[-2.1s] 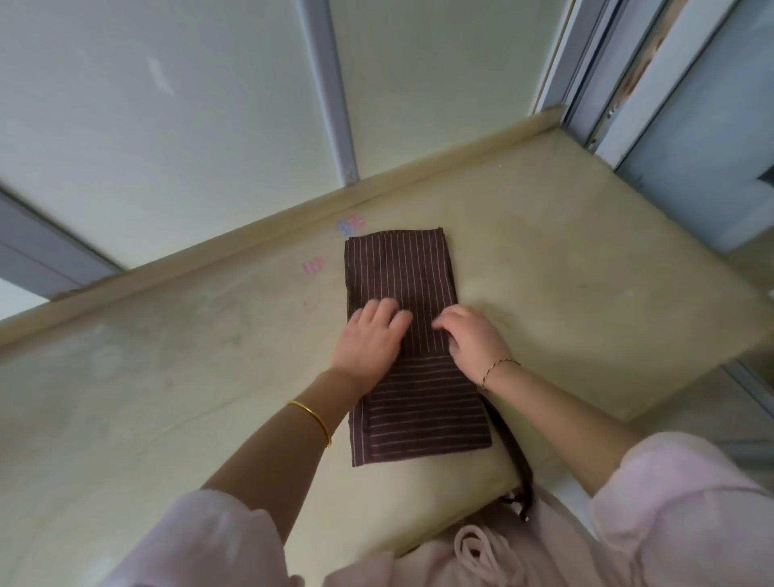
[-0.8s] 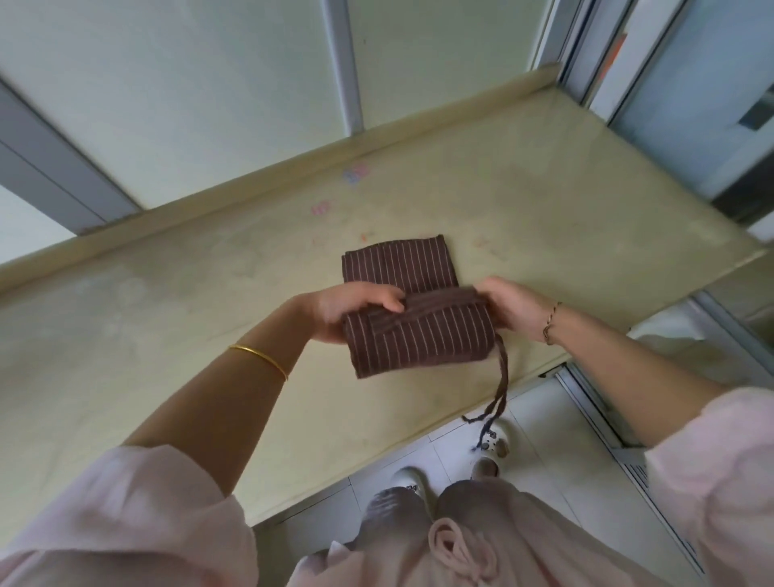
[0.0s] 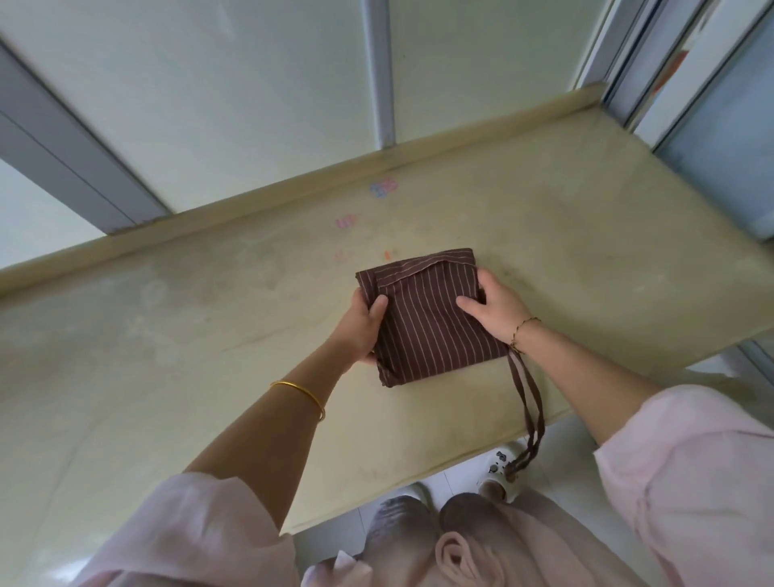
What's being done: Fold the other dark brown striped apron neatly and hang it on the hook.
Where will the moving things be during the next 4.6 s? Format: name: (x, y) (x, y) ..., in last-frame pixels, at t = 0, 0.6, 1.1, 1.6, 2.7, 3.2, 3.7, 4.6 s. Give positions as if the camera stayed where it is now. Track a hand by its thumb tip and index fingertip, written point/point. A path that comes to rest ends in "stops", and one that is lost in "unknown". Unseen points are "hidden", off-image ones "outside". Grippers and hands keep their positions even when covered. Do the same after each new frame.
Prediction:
dark brown striped apron: (428, 317) (432, 312) (434, 316) (435, 318) (434, 323) (445, 161) (437, 302) (434, 309)
left hand: (385, 293)/(379, 289) (428, 316)/(413, 263) (437, 333)/(430, 277) (438, 324)/(426, 268) (406, 281)/(399, 257) (409, 161)/(403, 148) (411, 320)/(408, 314) (414, 275)/(417, 260)
right hand: (456, 295)/(462, 276) (458, 287)/(470, 276) (578, 263)/(566, 255) (444, 264)/(443, 253) (447, 275)/(445, 267) (471, 158)/(469, 136) (475, 323)/(472, 313) (453, 282)/(478, 277)

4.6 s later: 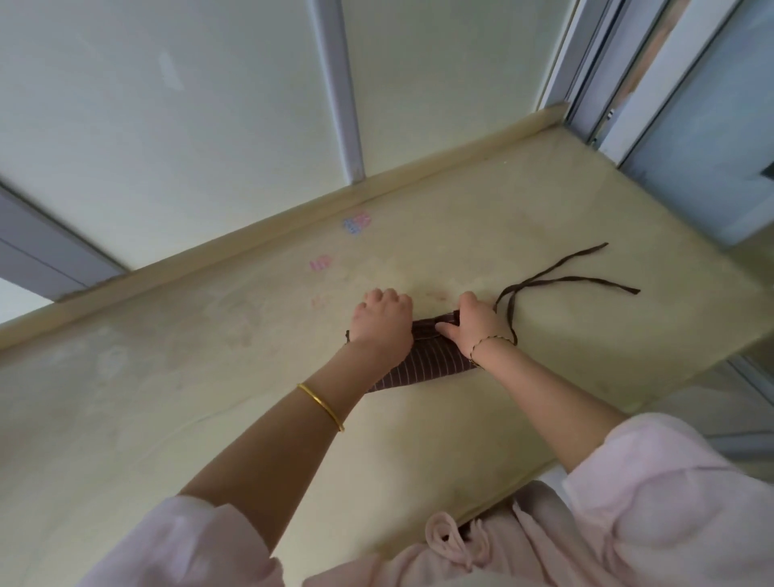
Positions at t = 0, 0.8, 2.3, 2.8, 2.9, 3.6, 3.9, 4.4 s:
dark brown striped apron: (421, 351) (423, 362) (414, 285) (393, 261) (393, 260) (425, 303) (438, 308) (434, 368)
left hand: (397, 319)/(399, 301) (414, 330)/(419, 320) (393, 293)/(400, 286) (375, 274)/(384, 272) (382, 277)/(390, 275) (402, 302)/(416, 299) (404, 337)/(403, 354) (431, 343)/(437, 356)
right hand: (437, 321)/(462, 312) (497, 343)/(486, 340) (445, 271)/(447, 289) (395, 323)/(385, 342) (394, 338)/(383, 357) (407, 289)/(414, 299) (426, 306)/(448, 300) (445, 351)/(434, 356)

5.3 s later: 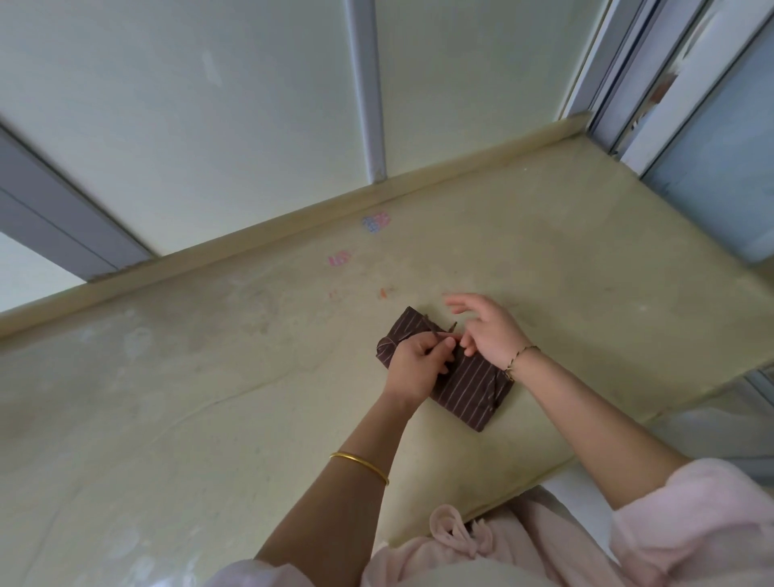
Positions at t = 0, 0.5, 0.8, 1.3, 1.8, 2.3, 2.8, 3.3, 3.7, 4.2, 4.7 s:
dark brown striped apron: (445, 368) (445, 370) (443, 372) (427, 341) (426, 345) (434, 348) (438, 348) (434, 353) (435, 355) (432, 351) (430, 350)
left hand: (449, 340)/(459, 349) (433, 331)/(442, 331) (456, 350)/(458, 339) (439, 336)/(450, 324) (431, 340)/(431, 334) (419, 323)/(414, 342) (456, 337)/(456, 329) (452, 334)/(449, 336) (453, 333)/(450, 331) (451, 334)/(446, 329) (446, 339)/(451, 328)
right hand: (469, 315)/(443, 302) (462, 332)/(464, 343) (460, 356)/(467, 364) (461, 335)/(441, 326) (453, 336)/(455, 347) (460, 337)/(471, 352) (461, 329)/(469, 346) (458, 335)/(452, 333) (462, 337)/(456, 342) (462, 340)/(463, 347) (451, 345)/(446, 337)

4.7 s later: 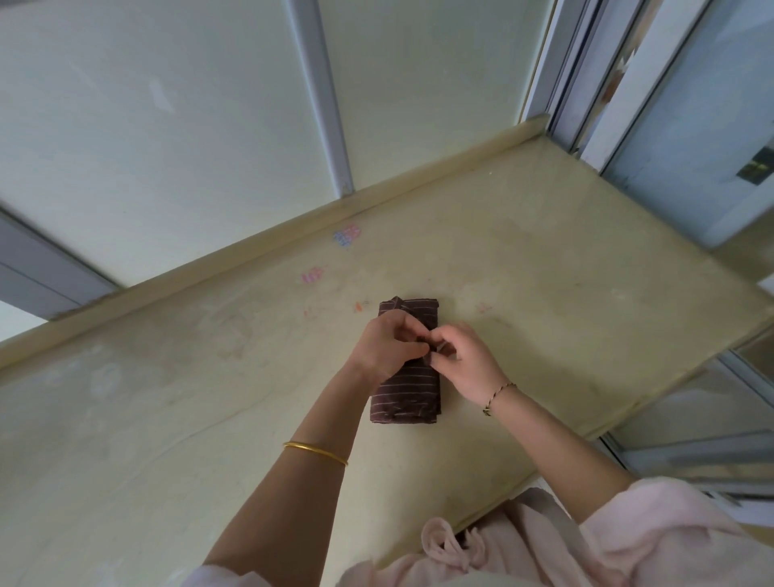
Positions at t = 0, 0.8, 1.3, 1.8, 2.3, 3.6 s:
dark brown striped apron: (406, 361) (415, 365) (415, 363) (416, 339) (520, 7) outside
left hand: (422, 349)/(425, 337) (416, 340)/(423, 337) (411, 349)/(406, 352) (399, 332)/(385, 302) (479, 40)/outside unknown
right hand: (427, 354)/(422, 346) (429, 344)/(424, 347) (442, 350)/(442, 350) (447, 326)/(440, 315) (562, 17)/(468, 55) outside

